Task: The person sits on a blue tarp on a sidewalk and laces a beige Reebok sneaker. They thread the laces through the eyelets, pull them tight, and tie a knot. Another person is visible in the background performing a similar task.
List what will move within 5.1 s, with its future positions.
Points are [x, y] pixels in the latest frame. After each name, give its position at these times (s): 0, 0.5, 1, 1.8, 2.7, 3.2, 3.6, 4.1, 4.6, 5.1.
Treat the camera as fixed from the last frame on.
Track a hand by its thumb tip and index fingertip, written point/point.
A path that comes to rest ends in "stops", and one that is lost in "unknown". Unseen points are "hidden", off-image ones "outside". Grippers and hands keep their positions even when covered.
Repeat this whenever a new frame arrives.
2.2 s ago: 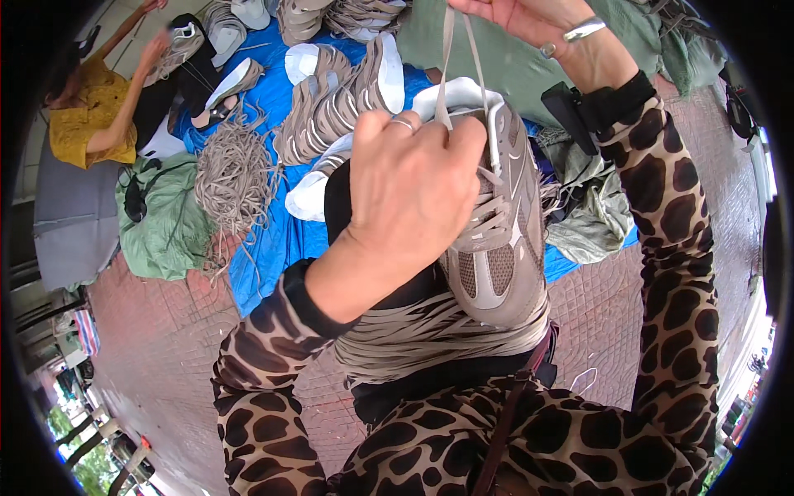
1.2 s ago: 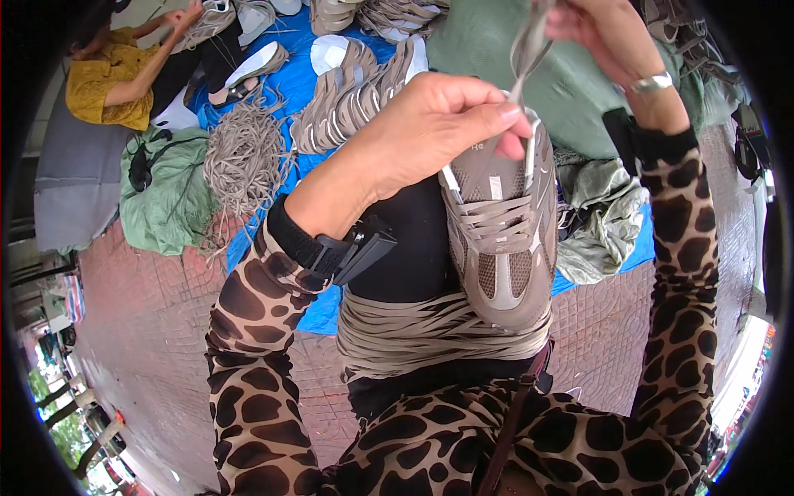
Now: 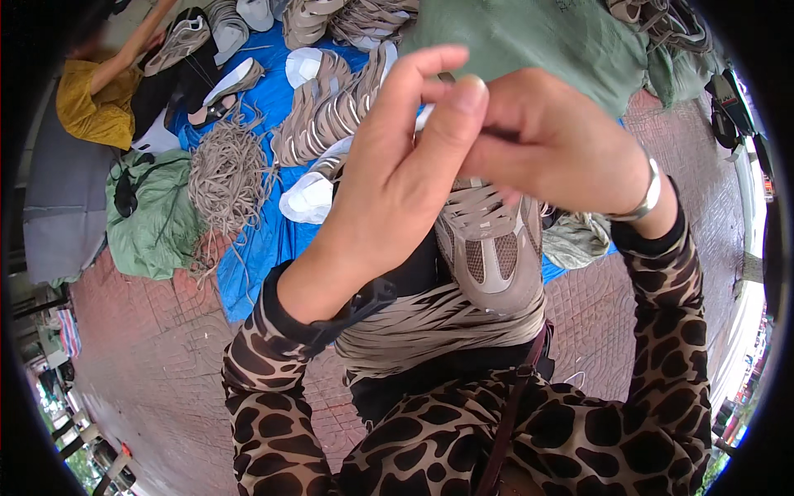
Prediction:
beige Reebok sneaker: [488, 213] [475, 199] [474, 199] [479, 201] [465, 207] [516, 190] [506, 182] [482, 196] [490, 195] [484, 203]
flat beige shoelace: [481, 208] [471, 199] [468, 202] [475, 194] [462, 204] [502, 182] [498, 165] [497, 196] [492, 202] [483, 205]
left hand: [474, 109]/[458, 77] [439, 184]/[437, 176] [437, 182]/[433, 180] [458, 167]/[446, 170] [485, 105]/[485, 104] [308, 235]/[272, 264] [227, 256]/[221, 290] [492, 249]/[479, 251] [476, 185]/[467, 173] [461, 183]/[455, 175]
right hand: [456, 149]/[475, 163] [511, 200]/[491, 180] [520, 185]/[481, 173] [496, 176]/[497, 162] [637, 247]/[631, 241] [542, 149]/[526, 131] [647, 75]/[575, 24] [581, 185]/[580, 168] [517, 187]/[513, 179] [501, 173]/[502, 168]

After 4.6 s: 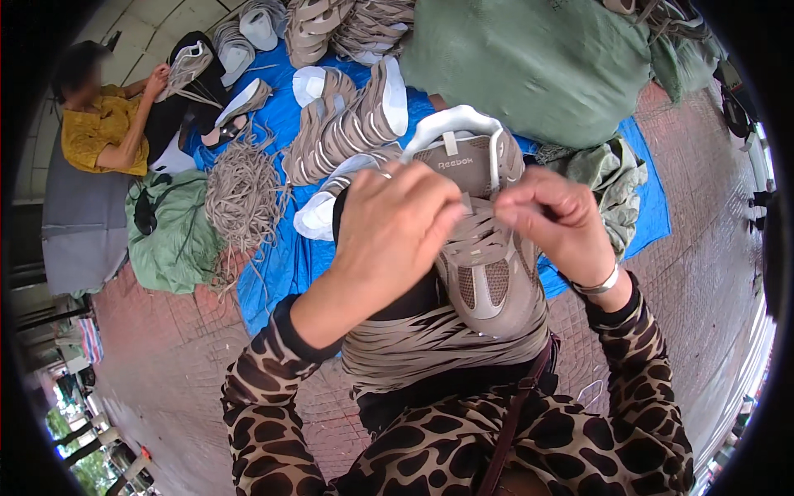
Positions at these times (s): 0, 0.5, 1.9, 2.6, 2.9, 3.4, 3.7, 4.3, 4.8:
flat beige shoelace: [478, 229] [474, 230] [468, 216] [473, 216] [470, 223] [475, 228] [478, 225] [473, 215] [468, 213]
left hand: [461, 213]/[451, 202] [453, 208]/[444, 201] [189, 296]/[187, 294] [209, 257]/[215, 246] [387, 194]/[401, 194] [415, 228]/[411, 233] [426, 225]/[421, 223] [438, 159]/[434, 162] [426, 33]/[433, 46]
right hand: [503, 213]/[499, 205] [491, 196]/[492, 192] [582, 218]/[578, 208] [683, 192]/[678, 174] [539, 200]/[488, 152] [539, 190]/[510, 172] [523, 195]/[509, 172] [486, 116]/[491, 122] outside

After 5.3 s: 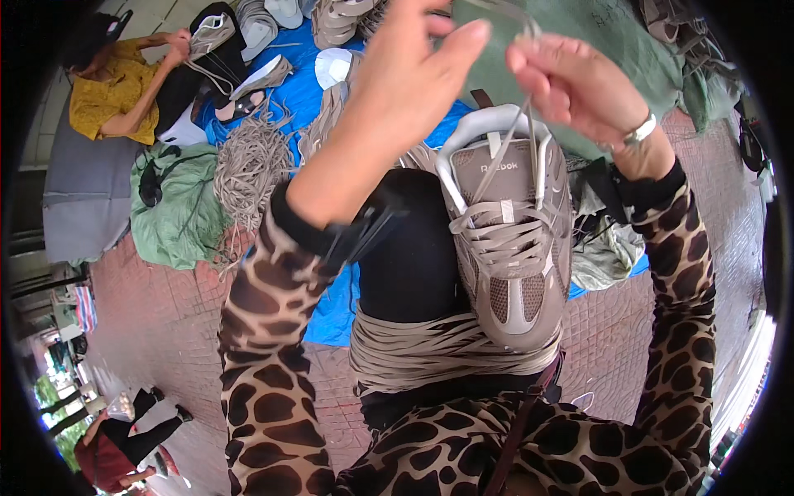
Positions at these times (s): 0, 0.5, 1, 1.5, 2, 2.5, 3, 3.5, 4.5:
beige Reebok sneaker: [505, 229] [511, 230] [513, 228] [514, 228] [524, 227] [534, 228] [535, 231] [517, 234] [511, 240]
flat beige shoelace: [502, 221] [510, 222] [507, 221] [508, 222] [521, 137] [532, 215] [518, 222] [508, 219] [512, 216]
left hand: [474, 21]/[471, 37] [473, 248]/[455, 246] [448, 241]/[440, 232] [439, 229]/[434, 221] [533, 232]/[542, 218] [516, 162]/[513, 154] [544, 235]/[552, 197] [513, 141]/[502, 148] [220, 19]/outside
right hand: [530, 44]/[507, 65] [547, 31]/[520, 48] [542, 28]/[515, 55] [553, 39]/[525, 66] [549, 38]/[523, 66] [549, 36]/[524, 63] [547, 35]/[521, 64] outside/[522, 11] [722, 105]/[700, 70]

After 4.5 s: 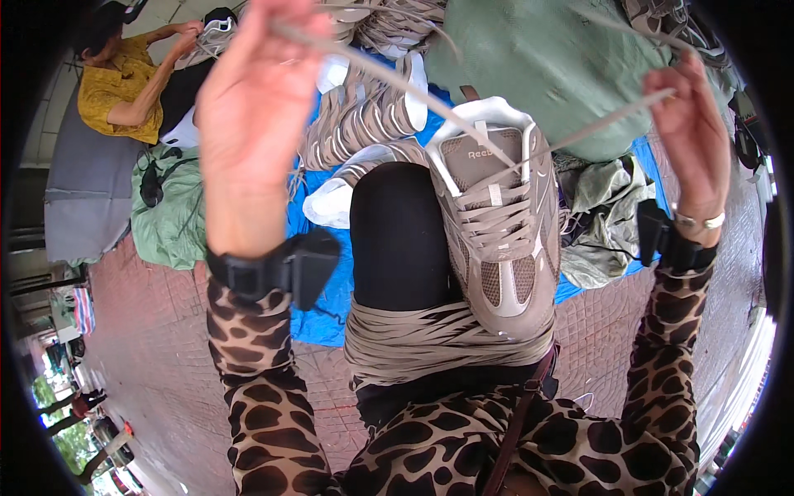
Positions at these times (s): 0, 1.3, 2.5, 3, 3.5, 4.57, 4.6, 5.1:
flat beige shoelace: [496, 196] [498, 215] [496, 204] [494, 197] [490, 203] stops
left hand: [231, 17]/outside [464, 204]/[460, 193] [250, 148]/[259, 120] [142, 186]/[143, 157] [215, 207]/[220, 193] [240, 229]/[245, 222] stops
right hand: [702, 87]/[678, 56] [538, 195]/[542, 183] [659, 88]/[634, 58] [736, 148]/[728, 133] [561, 165]/[552, 155] [553, 176]/[561, 177] stops

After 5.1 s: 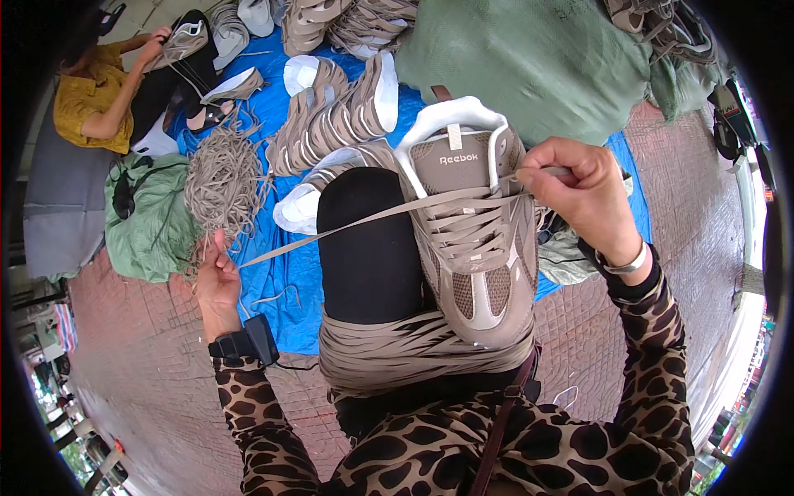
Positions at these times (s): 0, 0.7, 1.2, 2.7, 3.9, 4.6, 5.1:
flat beige shoelace: [462, 208] [470, 220] [471, 219] [467, 205] [471, 196] [469, 194] [451, 183]
left hand: [211, 243]/[214, 233] [405, 214]/[402, 216] [413, 210]/[410, 205] [470, 12]/[493, 29] [467, 156]/[467, 150] [455, 161]/[452, 148] [317, 116]/[315, 114]
right hand: [525, 177]/[531, 180] [522, 183]/[523, 176] [521, 185]/[522, 174] outside [532, 171]/[537, 171] [536, 164]/[524, 143] [547, 117]/[516, 110]

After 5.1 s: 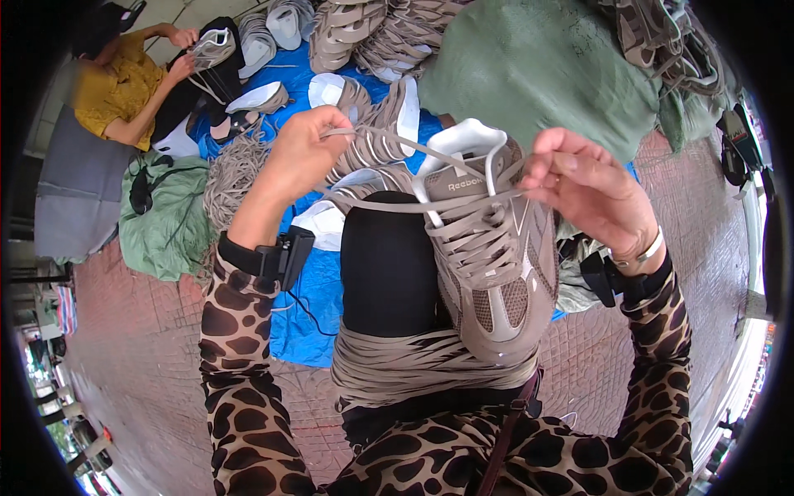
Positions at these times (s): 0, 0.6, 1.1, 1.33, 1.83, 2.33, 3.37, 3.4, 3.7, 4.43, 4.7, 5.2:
beige Reebok sneaker: [486, 243] [482, 246] [472, 251] [465, 254] [471, 253] [478, 249] [479, 247] [480, 247] [484, 245] [481, 244] [491, 250] [491, 256]
flat beige shoelace: [471, 213] [466, 214] [436, 221] [440, 247] [457, 250] [450, 260] [464, 247] [465, 247] [468, 248] [474, 234] [487, 242] [485, 245]
left hand: [349, 139]/[347, 137] [232, 160]/[255, 156] [220, 200]/[238, 176] [257, 178]/[266, 149] [302, 148]/[313, 139] [305, 145]/[319, 140] [431, 214]/[429, 207] [431, 214]/[429, 207] [439, 213]/[436, 184] [366, 114]/[361, 120] [355, 148]/[352, 136] [436, 229]/[445, 206]
right hand: [560, 159]/[533, 151] [506, 195]/[491, 180] [457, 212]/[451, 202] [467, 249]/[466, 236] [487, 267]/[481, 249] [477, 294]/[470, 281] [478, 293]/[469, 280] [477, 292]/[468, 279] [476, 293]/[467, 282] [473, 230]/[469, 219] [510, 232]/[488, 191] [531, 235]/[518, 219]

